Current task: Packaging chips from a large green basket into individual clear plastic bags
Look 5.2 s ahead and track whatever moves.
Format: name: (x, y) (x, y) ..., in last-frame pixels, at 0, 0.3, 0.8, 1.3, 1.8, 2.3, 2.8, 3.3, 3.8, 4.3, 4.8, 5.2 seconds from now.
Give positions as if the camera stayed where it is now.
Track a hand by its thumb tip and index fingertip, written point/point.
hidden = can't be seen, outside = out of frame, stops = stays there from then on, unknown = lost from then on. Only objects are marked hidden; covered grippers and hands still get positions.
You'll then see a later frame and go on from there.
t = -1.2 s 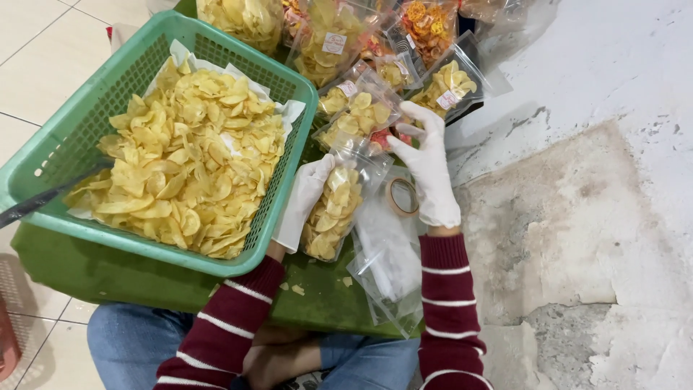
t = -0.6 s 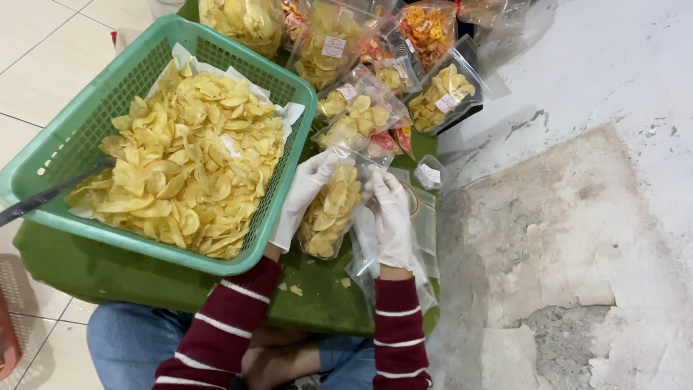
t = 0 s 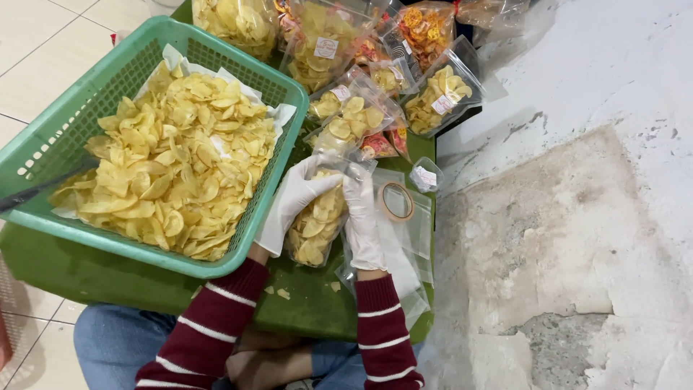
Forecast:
clear plastic bag of yellow chips: (319, 212) (325, 214) (334, 202) (336, 196) (336, 195) (335, 197) (334, 195) (332, 199) (332, 197) (328, 195) (331, 197) (335, 189)
small handful of yellow chips: hidden hidden hidden hidden hidden hidden (237, 128) (399, 116) (377, 139) hidden hidden hidden
left hand: (356, 172)/(347, 152) (355, 181)/(322, 132) (311, 165)/(304, 123) (174, 143)/(188, 139) (220, 178)/(226, 154) (234, 210)/(235, 175) (240, 151)/(246, 129) (402, 131)/(407, 107) (369, 146)/(374, 131) (370, 127)/(356, 124) (352, 146)/(356, 101) (337, 161)/(334, 156)
right hand: (343, 171)/(353, 159) (363, 172)/(366, 163) (385, 180)/(379, 165) (393, 180)/(391, 168) (394, 178)/(391, 165) (390, 179)/(390, 165) (383, 176)/(383, 160) (378, 172)/(388, 160) (374, 175)/(373, 161) (374, 178)/(372, 165) (371, 172)/(368, 181) (361, 179)/(369, 181)

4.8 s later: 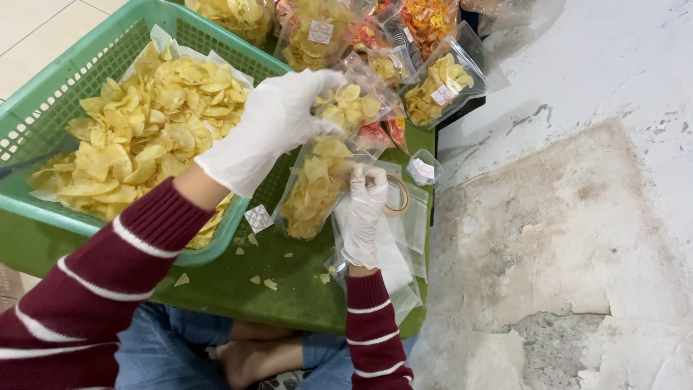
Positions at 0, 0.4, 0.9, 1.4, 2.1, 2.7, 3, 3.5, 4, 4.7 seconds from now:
clear plastic bag of yellow chips: (316, 187) (320, 179) (317, 195) (315, 202) (313, 202) (312, 195) (310, 195) stops
left hand: (339, 134)/(345, 86) (323, 150)/(320, 144) (333, 186)/(333, 128) (336, 180)/(339, 148) (334, 179)/(339, 139) (203, 124)/(198, 103) (174, 160)/(204, 132) (223, 178)/(242, 158) (230, 187)/(237, 163) (213, 135)/(209, 129)
right hand: (358, 162)/(355, 171) (347, 169)/(355, 172) (354, 171)/(359, 169) (348, 172)/(361, 151) (355, 167)/(354, 157) (352, 171)/(350, 165) (356, 168)/(351, 163) (352, 166)/(348, 162) (349, 166)/(345, 162) (346, 171)/(345, 165)

